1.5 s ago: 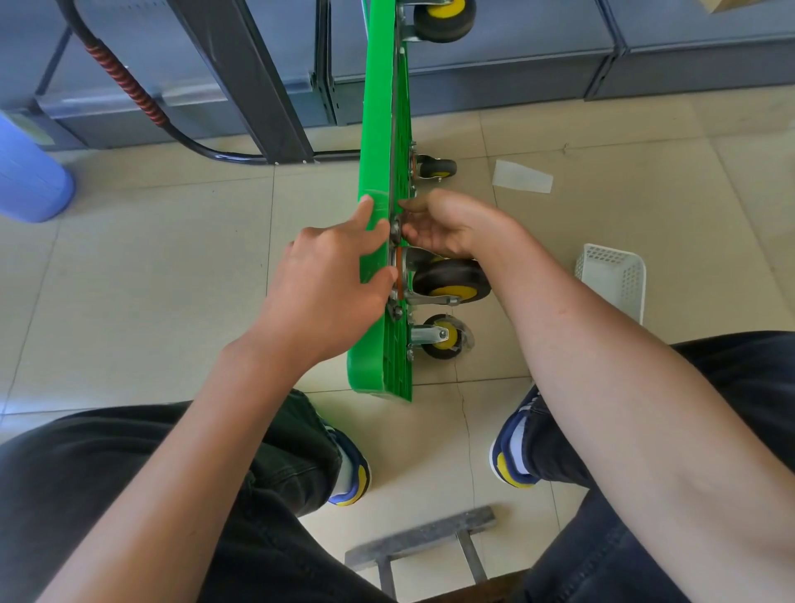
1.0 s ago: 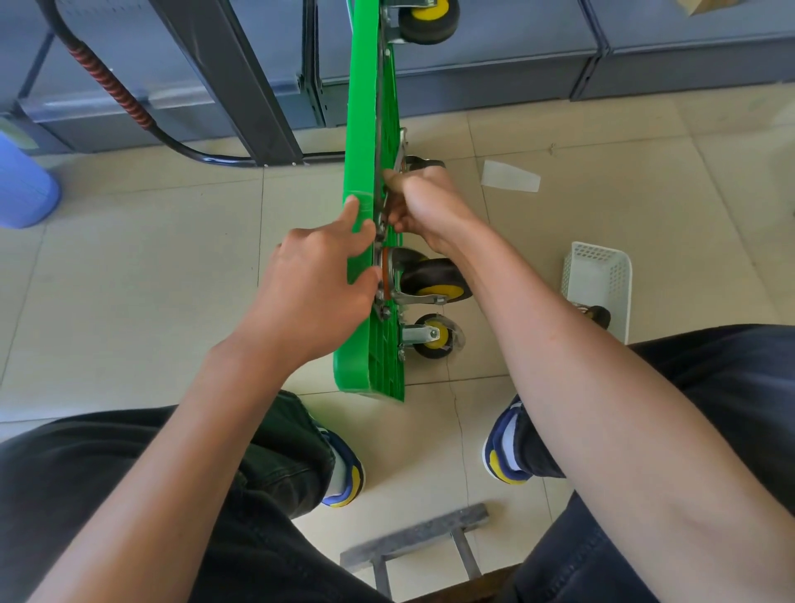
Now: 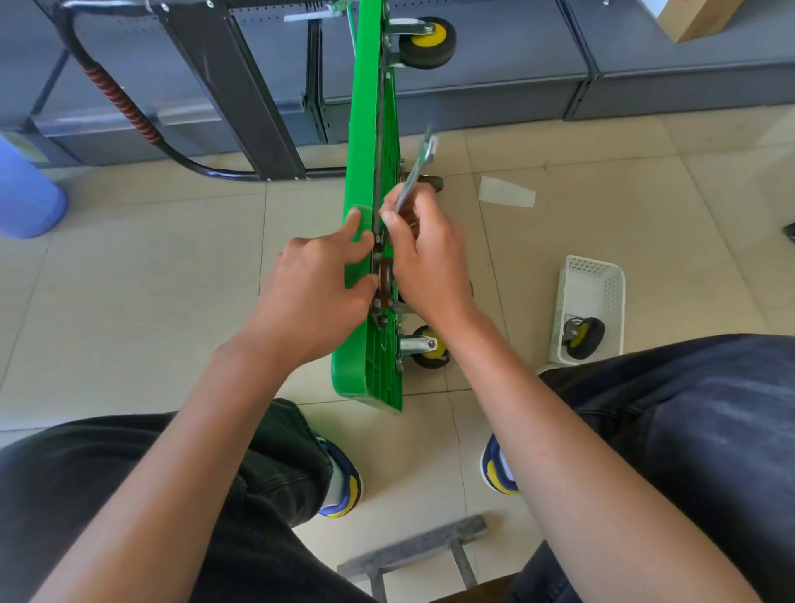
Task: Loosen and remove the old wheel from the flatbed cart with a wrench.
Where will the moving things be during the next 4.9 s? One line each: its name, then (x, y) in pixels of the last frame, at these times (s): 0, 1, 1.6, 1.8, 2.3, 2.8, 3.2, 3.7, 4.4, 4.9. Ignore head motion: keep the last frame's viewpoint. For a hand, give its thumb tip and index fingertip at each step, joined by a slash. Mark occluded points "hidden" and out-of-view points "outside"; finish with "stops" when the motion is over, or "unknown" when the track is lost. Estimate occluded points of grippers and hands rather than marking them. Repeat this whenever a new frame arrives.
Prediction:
silver open-end wrench: (409, 184) (455, 230) (428, 205) (413, 213) (394, 225) (387, 228) (397, 186) (426, 199) (465, 219) (417, 216)
right hand: (396, 211)/(392, 210) (436, 231)/(428, 226) (423, 194)/(420, 210) (406, 200)/(407, 217) (386, 211)/(385, 221) (381, 215)/(380, 221) (391, 183)/(388, 202) (411, 216)/(407, 215) (451, 222)/(457, 204) (416, 207)/(419, 214)

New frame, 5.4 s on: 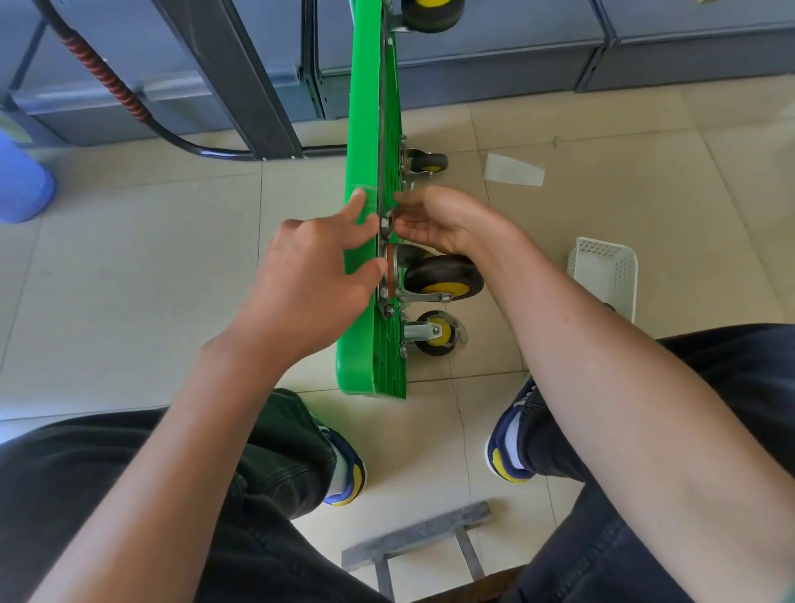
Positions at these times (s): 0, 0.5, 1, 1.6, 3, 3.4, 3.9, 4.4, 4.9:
silver open-end wrench: (393, 214) (399, 176) (428, 154) (437, 253) (394, 206) (413, 152) (431, 227) (465, 232) (451, 180)
right hand: (395, 200)/(391, 207) (394, 173)/(394, 187) (412, 175)/(414, 174) (434, 257)/(431, 230) (390, 196)/(385, 201) (408, 157)/(405, 170) (418, 233)/(419, 217) (452, 231)/(449, 220) (456, 168)/(470, 159)

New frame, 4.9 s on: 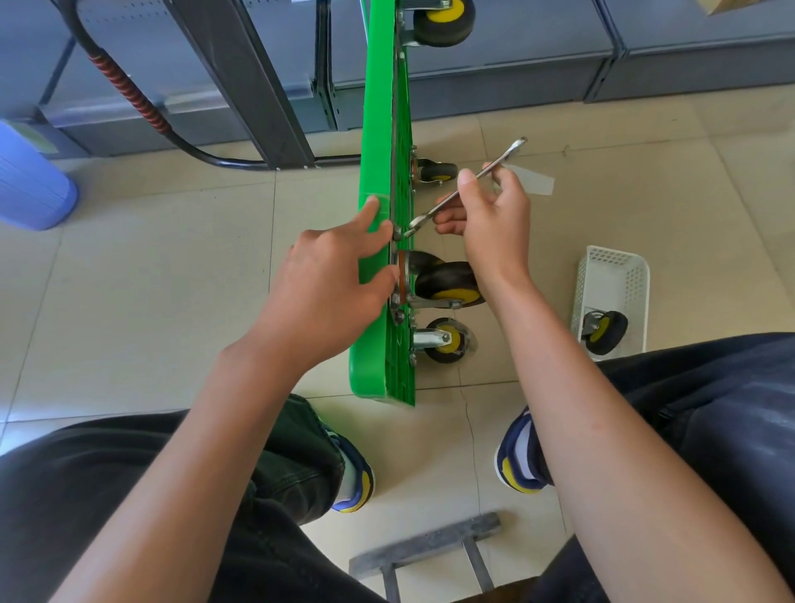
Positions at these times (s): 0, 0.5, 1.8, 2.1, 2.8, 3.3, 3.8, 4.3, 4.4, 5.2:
silver open-end wrench: (462, 189) (429, 201) (418, 170) (431, 155) (453, 257) (475, 199) (425, 205) (411, 211) (406, 214) (440, 167)
right hand: (467, 177)/(480, 168) (425, 192)/(423, 204) (414, 163)/(410, 172) (420, 171)/(420, 164) (442, 256)/(438, 229) (472, 194)/(464, 202) (417, 196)/(418, 206) (406, 201)/(406, 211) (402, 201)/(403, 210) (421, 187)/(431, 184)

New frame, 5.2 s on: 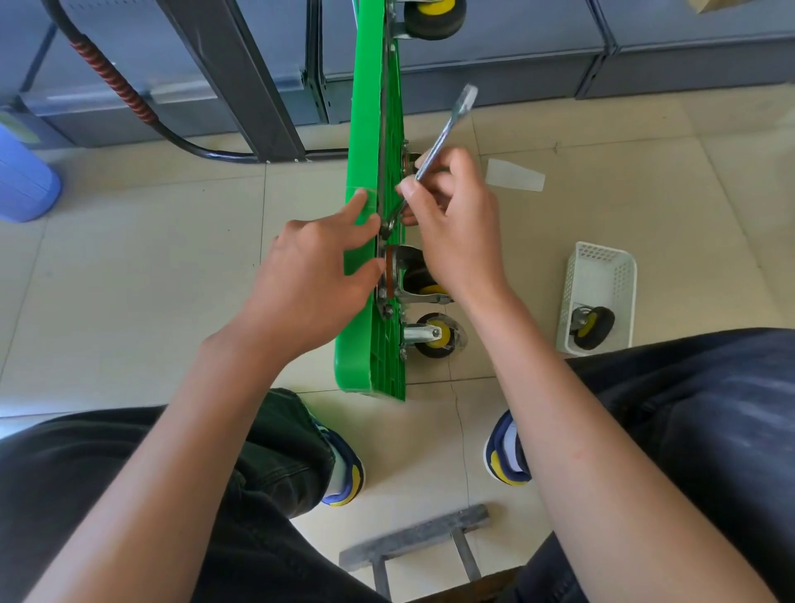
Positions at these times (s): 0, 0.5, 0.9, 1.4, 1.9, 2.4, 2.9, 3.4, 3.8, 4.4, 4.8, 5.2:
silver open-end wrench: (429, 162) (428, 249) (485, 200) (431, 200) (409, 206) (401, 193) (422, 138) (442, 227) (483, 199) (423, 199) (408, 207) (394, 213)
right hand: (410, 181)/(420, 178) (416, 250)/(425, 226) (467, 204)/(475, 188) (426, 192)/(428, 202) (402, 198)/(402, 205) (397, 188)/(400, 197) (410, 155)/(415, 155) (423, 228)/(419, 215) (459, 201)/(462, 189) (415, 187)/(419, 200) (401, 196)/(401, 209) (387, 195)/(390, 211)

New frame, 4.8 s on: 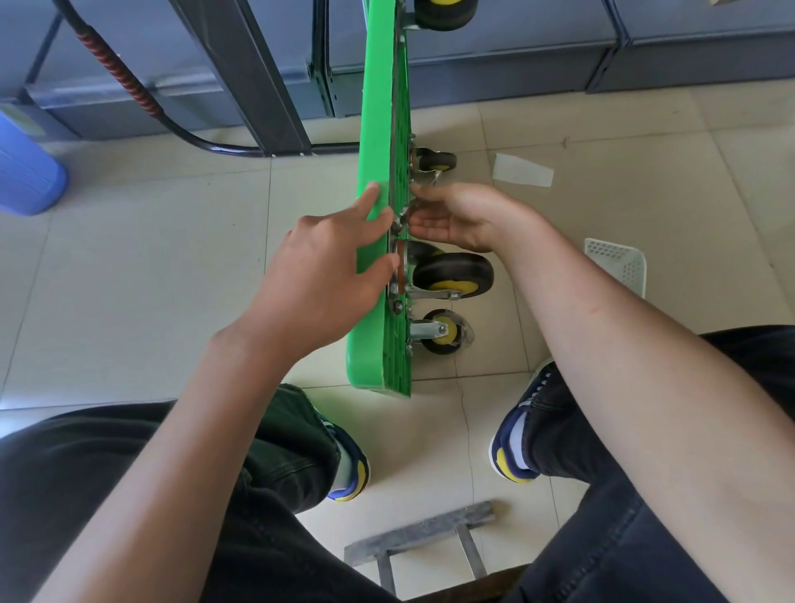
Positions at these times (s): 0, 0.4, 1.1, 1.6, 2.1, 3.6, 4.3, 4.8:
silver open-end wrench: (417, 201) (403, 208) (410, 199) (436, 138) (468, 187) (412, 195) (444, 162) (457, 242)
right hand: (410, 190)/(410, 203) (397, 189)/(398, 205) (409, 193)/(402, 201) (427, 147)/(426, 152) (450, 196)/(455, 177) (409, 193)/(403, 199) (427, 180)/(430, 174) (444, 241)/(441, 216)

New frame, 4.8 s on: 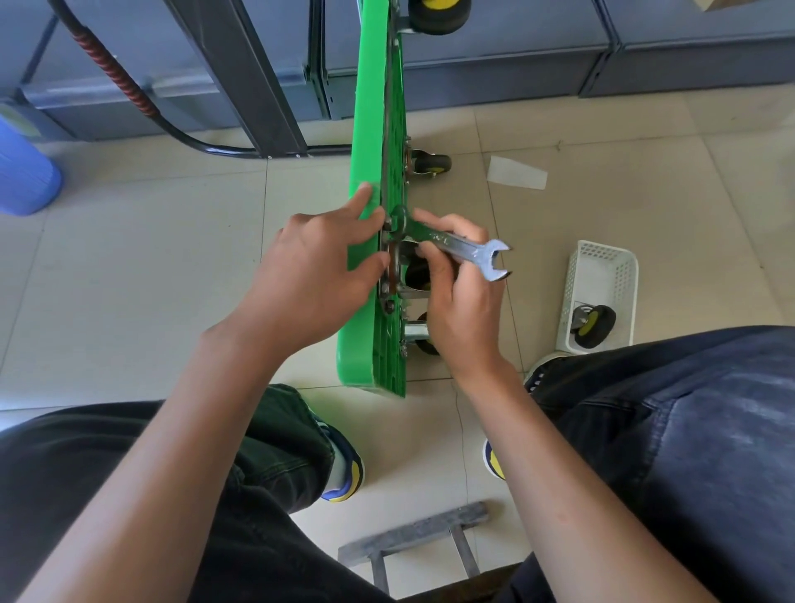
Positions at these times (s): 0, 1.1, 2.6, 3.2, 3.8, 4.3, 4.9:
silver open-end wrench: (448, 242) (412, 199) (439, 223) (477, 222) (443, 196) (422, 209) (408, 214)
green flatbed cart: (375, 165) (374, 165) (374, 166) (376, 168) (381, 150) (378, 176) (379, 177)
right hand: (435, 242)/(432, 217) (406, 194)/(403, 202) (423, 228)/(427, 212) (460, 226)/(463, 211) (438, 197)/(435, 202) (414, 210)/(417, 217) (399, 213)/(396, 223)

